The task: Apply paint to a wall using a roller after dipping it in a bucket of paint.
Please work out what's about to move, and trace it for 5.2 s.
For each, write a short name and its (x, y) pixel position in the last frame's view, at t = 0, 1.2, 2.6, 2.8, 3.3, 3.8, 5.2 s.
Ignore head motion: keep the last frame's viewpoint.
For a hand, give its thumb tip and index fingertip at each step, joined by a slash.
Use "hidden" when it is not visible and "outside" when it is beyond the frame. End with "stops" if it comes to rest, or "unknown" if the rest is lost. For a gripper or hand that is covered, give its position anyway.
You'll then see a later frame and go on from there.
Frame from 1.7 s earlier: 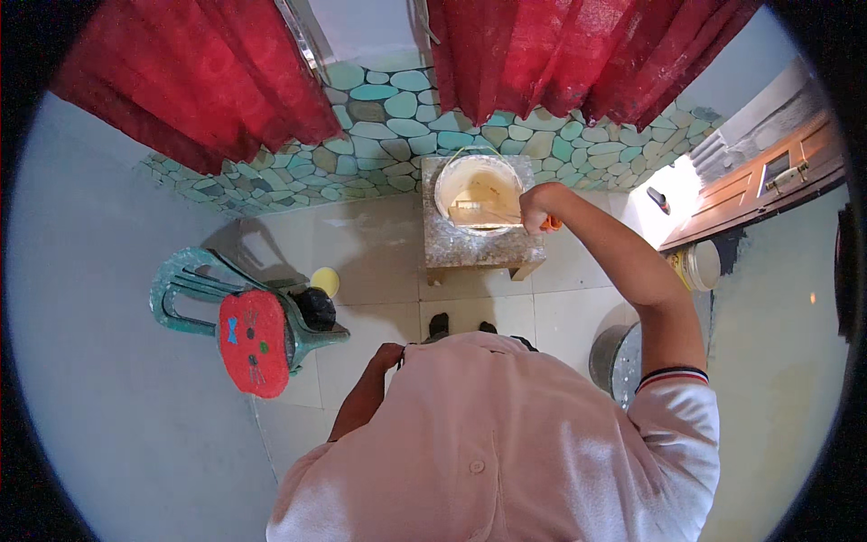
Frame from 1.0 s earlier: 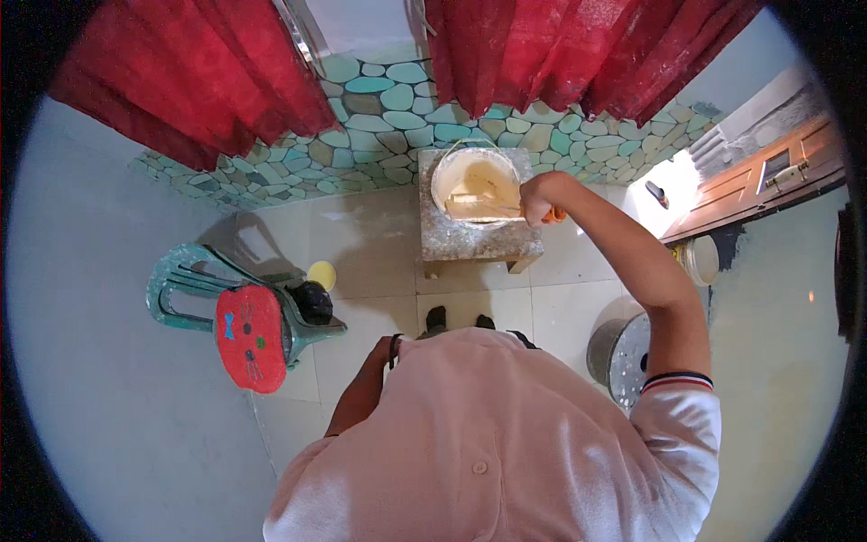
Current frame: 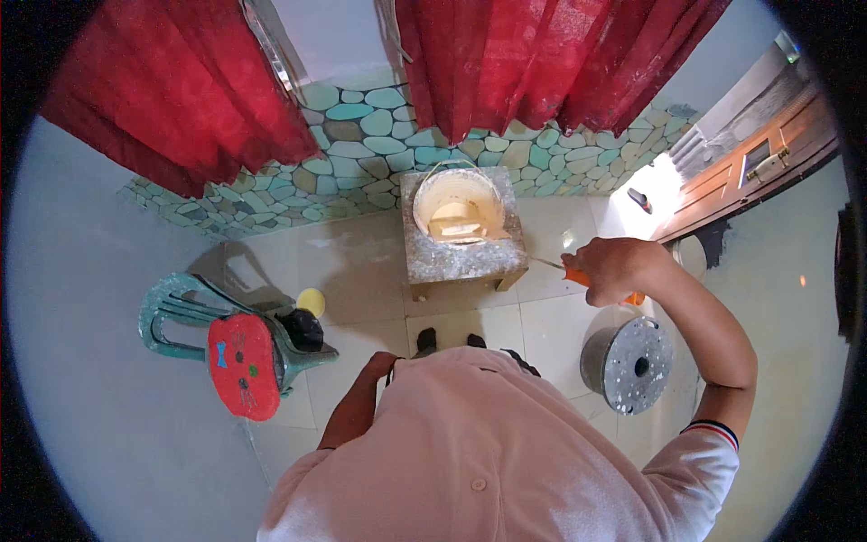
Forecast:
paint roller with orange handle: (535, 259) (475, 231) (526, 245) (517, 239) (490, 224) (499, 224) (516, 278)
left hand: (398, 364)/(398, 361) (398, 363)/(400, 364) (401, 364)/(400, 359) (403, 366)/(401, 360) (405, 360)/(400, 355) (400, 363)/(398, 361) (394, 331)/(393, 324)
right hand: (599, 288)/(587, 276) (514, 250)/(512, 252) (610, 273)/(584, 248) (583, 262)/(573, 251) (527, 238)/(527, 237) (542, 237)/(532, 230) (559, 354)/(560, 351)

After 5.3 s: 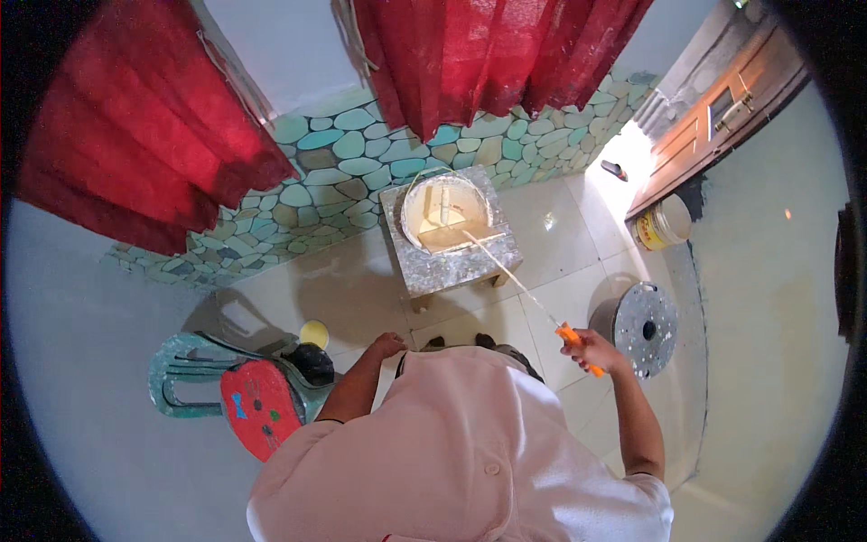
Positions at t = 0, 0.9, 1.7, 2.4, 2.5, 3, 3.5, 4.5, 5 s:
paint roller with orange handle: (519, 285) (573, 344) (645, 455) (704, 436) (709, 431) (735, 405) (752, 374) (764, 319) (763, 307)
left hand: (406, 350)/(402, 342) (437, 357)/(440, 352) (526, 367)/(529, 362) (651, 397)/(650, 397) (654, 404)/(655, 404) (625, 376)/(625, 370) (646, 377)/(645, 366) (686, 327)/(683, 320) (700, 297)/(699, 292)
right hand: (565, 353)/(568, 351) (553, 451)/(560, 444) (585, 503)/(589, 500) (661, 470)/(664, 470) (669, 465)/(670, 463) (708, 443)/(708, 441) (731, 408)/(730, 408) (752, 353)/(750, 354) (751, 339)/(750, 341)

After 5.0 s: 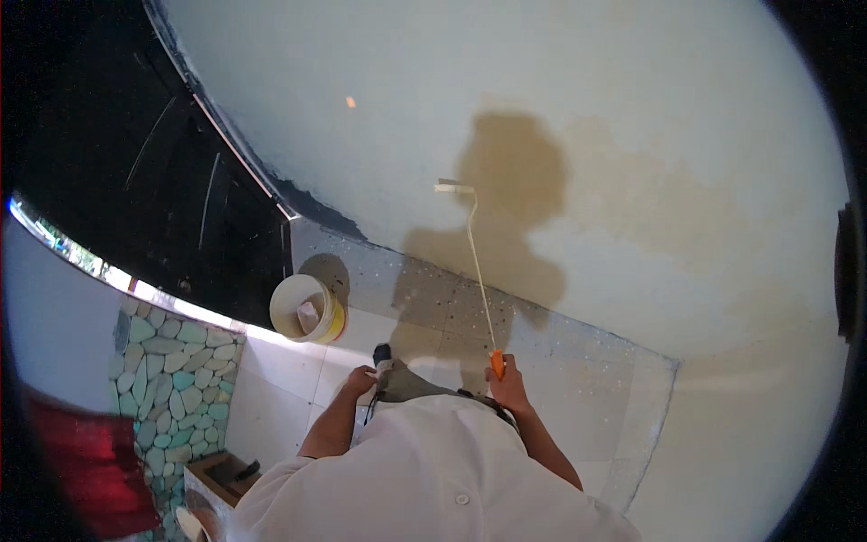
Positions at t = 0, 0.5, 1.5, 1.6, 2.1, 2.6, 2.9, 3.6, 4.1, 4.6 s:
paint roller with orange handle: (480, 276) (454, 277) (445, 240) (438, 229) (451, 222) (444, 260) (441, 251) (471, 255) (469, 251) (472, 260)
left hand: (376, 382)/(373, 374) (330, 335)/(331, 328) (318, 327)/(324, 323) (315, 326)/(321, 323) (299, 305)/(303, 299) (299, 309)/(304, 304) (301, 309)/(307, 304) (304, 317)/(310, 310) (313, 327)/(318, 321) (305, 329)/(310, 326)
right hand: (489, 370)/(499, 361) (439, 359)/(442, 366) (414, 320)/(418, 326) (406, 310)/(410, 317) (406, 305)/(408, 308) (414, 330)/(417, 333) (405, 320)/(402, 323) (437, 331)/(434, 335) (443, 331)/(442, 337) (438, 334)/(446, 336)

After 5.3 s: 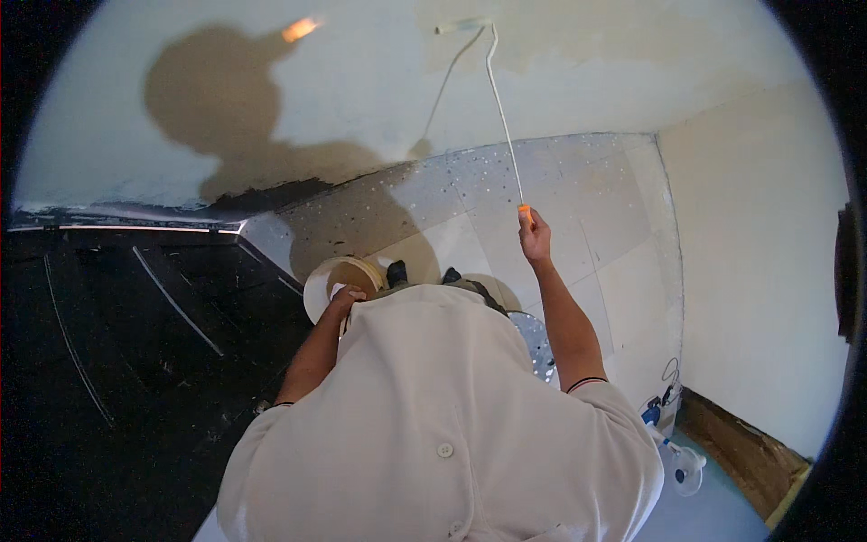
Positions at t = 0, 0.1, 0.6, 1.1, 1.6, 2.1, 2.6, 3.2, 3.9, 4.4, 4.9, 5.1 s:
paint roller with orange handle: (505, 123) (494, 116) (498, 141) (492, 127) (502, 145) (480, 128) (481, 126) (452, 83) (453, 145) (447, 104) (449, 133) (447, 105)
left hand: (363, 298)/(359, 291) (360, 298)/(356, 291) (363, 291)/(361, 283) (363, 303)/(361, 298) (363, 303)/(359, 292) (361, 302)/(355, 292) (362, 302)/(357, 294) (363, 300)/(357, 289) (346, 311)/(345, 305) (352, 312)/(348, 298) (348, 305)/(346, 298) (349, 302)/(349, 295)
right hand: (519, 213)/(517, 211) (515, 210)/(513, 208) (521, 219)/(523, 217) (517, 214)/(517, 209) (521, 218)/(523, 214) (513, 214)/(516, 208) (513, 214)/(514, 208) (479, 188)/(475, 186) (483, 225)/(479, 227) (470, 200)/(465, 199) (473, 223)/(469, 226) (473, 204)/(467, 208)

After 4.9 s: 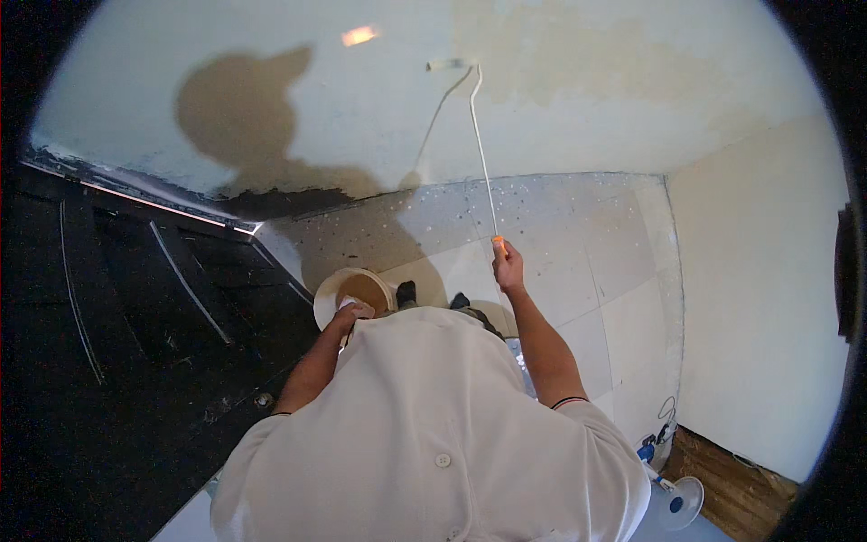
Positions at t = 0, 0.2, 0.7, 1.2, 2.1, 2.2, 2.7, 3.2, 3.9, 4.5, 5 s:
paint roller with orange handle: (482, 157) (484, 129) (477, 161) (483, 143) (482, 172) (476, 160) (466, 129) (490, 186) (504, 119) (498, 182) (516, 132)
right hand: (496, 244)/(491, 247) (499, 224)/(493, 229) (490, 244)/(487, 247) (504, 232)/(502, 237) (503, 251)/(503, 251) (501, 243)/(501, 241) (487, 223)/(486, 220) (498, 256)/(498, 258) (512, 209)/(500, 212) (516, 249)/(509, 256) (530, 220)/(520, 227)

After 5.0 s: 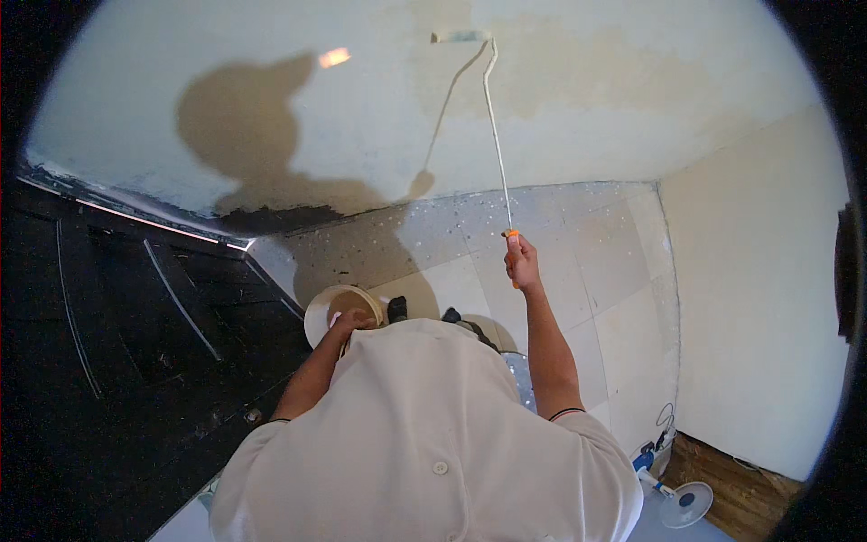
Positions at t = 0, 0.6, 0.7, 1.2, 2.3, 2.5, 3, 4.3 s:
paint roller with orange handle: (499, 149) (496, 189) (496, 176) (507, 169) (526, 141) (519, 173) (537, 152) (541, 163)
left hand: (372, 324)/(364, 314) (371, 328)/(362, 320) (369, 325)/(364, 319) (372, 322)/(368, 314) (372, 315)/(371, 311) (372, 319)/(371, 314) (374, 325)/(375, 322) (391, 321)/(378, 313)
right hand: (513, 238)/(504, 245) (512, 262)/(502, 268) (513, 256)/(502, 262) (520, 248)/(510, 253) (529, 230)/(517, 232) (531, 251)/(522, 254) (552, 236)/(540, 240) (543, 241)/(531, 245)

